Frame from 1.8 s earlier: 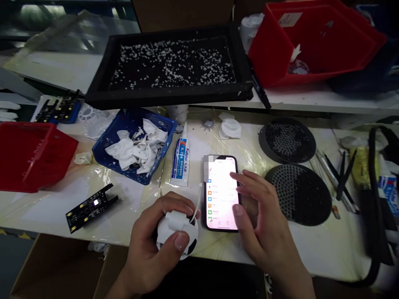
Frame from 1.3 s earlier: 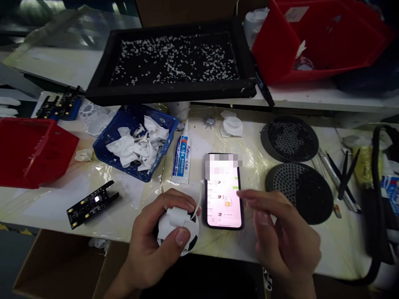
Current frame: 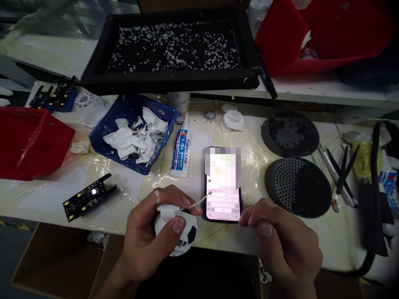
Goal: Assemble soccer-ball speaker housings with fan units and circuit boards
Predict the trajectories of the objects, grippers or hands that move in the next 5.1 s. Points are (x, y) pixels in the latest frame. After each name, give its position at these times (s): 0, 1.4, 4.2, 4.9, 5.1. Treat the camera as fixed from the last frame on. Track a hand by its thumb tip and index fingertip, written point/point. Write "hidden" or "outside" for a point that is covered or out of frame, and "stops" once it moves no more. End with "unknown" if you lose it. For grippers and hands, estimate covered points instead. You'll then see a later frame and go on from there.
right hand: (254, 221)/(248, 225) (240, 217)/(226, 216) unknown

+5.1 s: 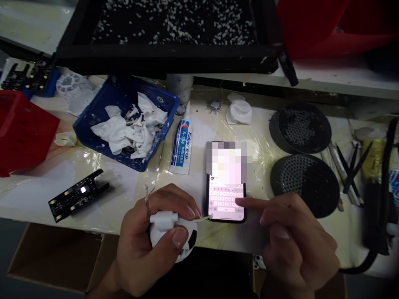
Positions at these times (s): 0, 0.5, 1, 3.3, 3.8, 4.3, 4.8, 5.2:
soccer-ball housing with fan unit: (174, 235) (174, 236) (174, 235) (174, 234) (173, 234) (176, 235) (175, 235) (171, 242)
left hand: (187, 227)/(194, 219) (188, 228)/(193, 219) (189, 228)/(194, 219) (188, 227)/(193, 219) (185, 226)/(187, 213) (191, 231)/(197, 223) (188, 227)/(191, 218) (188, 233)/(189, 224)

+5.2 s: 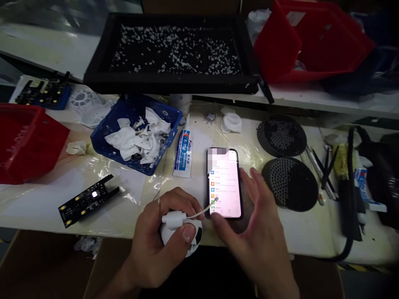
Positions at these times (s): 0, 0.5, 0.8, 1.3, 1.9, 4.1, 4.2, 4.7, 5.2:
black smartphone: (224, 183) (82, 207) outside outside hidden outside stops
soccer-ball housing with fan unit: (181, 232) (157, 248) (47, 257) outside outside (193, 251) (191, 255) stops
soccer-ball grille cover: hidden hidden hidden outside outside (193, 265) (191, 267) stops
black metal tweezers: hidden hidden hidden hidden hidden (297, 229) (280, 239) (220, 230) (222, 236)
left hand: (195, 224)/(196, 215) (161, 281)/(177, 228) unknown

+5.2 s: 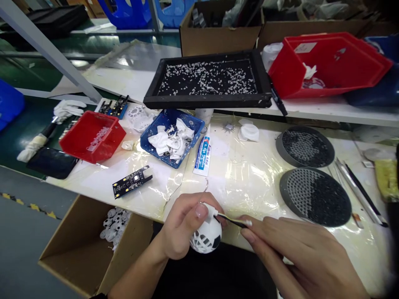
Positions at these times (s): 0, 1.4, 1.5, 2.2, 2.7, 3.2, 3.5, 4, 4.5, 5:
soccer-ball housing with fan unit: (206, 228) (216, 263) (216, 249) (234, 209) (265, 217) (248, 219) (232, 220) (235, 205) (256, 225) (253, 216)
soccer-ball grille cover: (205, 239) (214, 276) (214, 261) (244, 239) (262, 227) (269, 226) (299, 209) (268, 159) stops
black metal tweezers: (233, 220) (242, 232) (243, 233) (243, 200) (365, 190) stops
left hand: (205, 206)/(224, 222) (247, 268)/(241, 267) (249, 253)/(242, 256) (247, 203)/(248, 203) (260, 194)/(263, 200) (232, 193)/(241, 196) (218, 186)/(236, 197) (228, 197)/(225, 186) (226, 205)/(226, 209) (206, 204)/(211, 189)

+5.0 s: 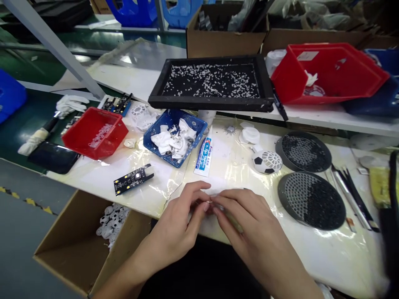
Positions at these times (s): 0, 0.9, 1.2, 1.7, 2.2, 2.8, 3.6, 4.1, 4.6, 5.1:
soccer-ball housing with fan unit: (252, 216) (248, 201) (249, 199) (245, 194) (240, 190) (239, 189) (239, 201) (232, 199) (242, 208) (238, 208)
black circuit board with blue battery: (133, 179) (136, 178) (139, 178) (203, 202) (206, 202) (204, 200) (202, 209) (214, 228) (216, 227) (202, 213)
left hand: (206, 204)/(211, 189) (148, 186)/(144, 174) (148, 184)/(146, 166) (200, 212)/(213, 186) (205, 216)/(216, 185) (204, 210)/(218, 186) (205, 222)/(212, 191) (219, 245)/(205, 203) (223, 245)/(213, 209) (212, 227)/(198, 197)
right hand: (218, 212)/(211, 203) (208, 204)/(205, 208) (208, 203)/(203, 207) (216, 201)/(212, 205) (220, 199)/(215, 204) (216, 196)/(213, 202) (228, 210)/(239, 184) (229, 209)/(236, 182) (274, 242)/(238, 182) (239, 227)/(234, 188)

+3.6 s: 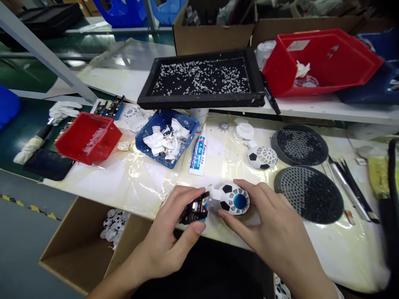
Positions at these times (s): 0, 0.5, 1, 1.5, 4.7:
soccer-ball housing with fan unit: (234, 199) (227, 198) (235, 207) (232, 207) (289, 240)
black circuit board with blue battery: (195, 209) (207, 229) (207, 228) (194, 214) hidden
left hand: (199, 223)/(204, 191) (213, 245)/(196, 203) (216, 245)/(205, 209) (204, 227)/(190, 198) (232, 274)/(233, 208)
right hand: (222, 209)/(233, 182) (223, 208)/(229, 180) (264, 241)/(232, 180) (232, 226)/(228, 187) (256, 239)/(271, 201)

